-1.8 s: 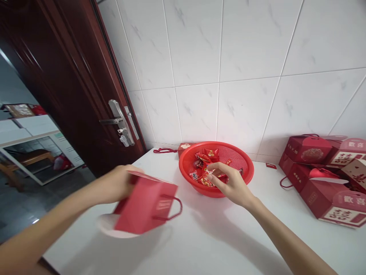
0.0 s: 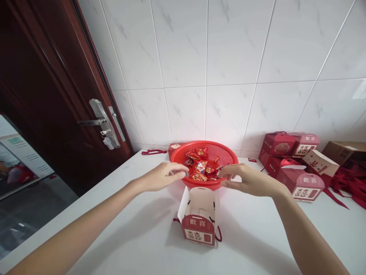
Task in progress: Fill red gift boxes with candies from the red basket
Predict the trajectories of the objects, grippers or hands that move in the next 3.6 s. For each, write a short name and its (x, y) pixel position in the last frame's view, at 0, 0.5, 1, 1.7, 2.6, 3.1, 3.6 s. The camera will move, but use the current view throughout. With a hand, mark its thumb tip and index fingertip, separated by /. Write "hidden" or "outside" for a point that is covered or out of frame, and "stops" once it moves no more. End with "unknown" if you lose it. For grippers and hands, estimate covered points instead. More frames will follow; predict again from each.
red and gold candy packet: hidden hidden (214, 166) (216, 162) (229, 150) (226, 151) (226, 153)
left hand: (188, 175)/(191, 174) (203, 186)/(206, 178) (205, 171)/(204, 175) (209, 156)/(216, 155) (213, 183)/(217, 181) (205, 179)/(209, 176) (208, 168)/(209, 154)
right hand: (221, 183)/(218, 184) (219, 166)/(218, 168) (219, 165)/(218, 167) (216, 164)/(216, 163) (229, 147)/(227, 149) (224, 150)/(222, 150) (223, 152)/(221, 151)

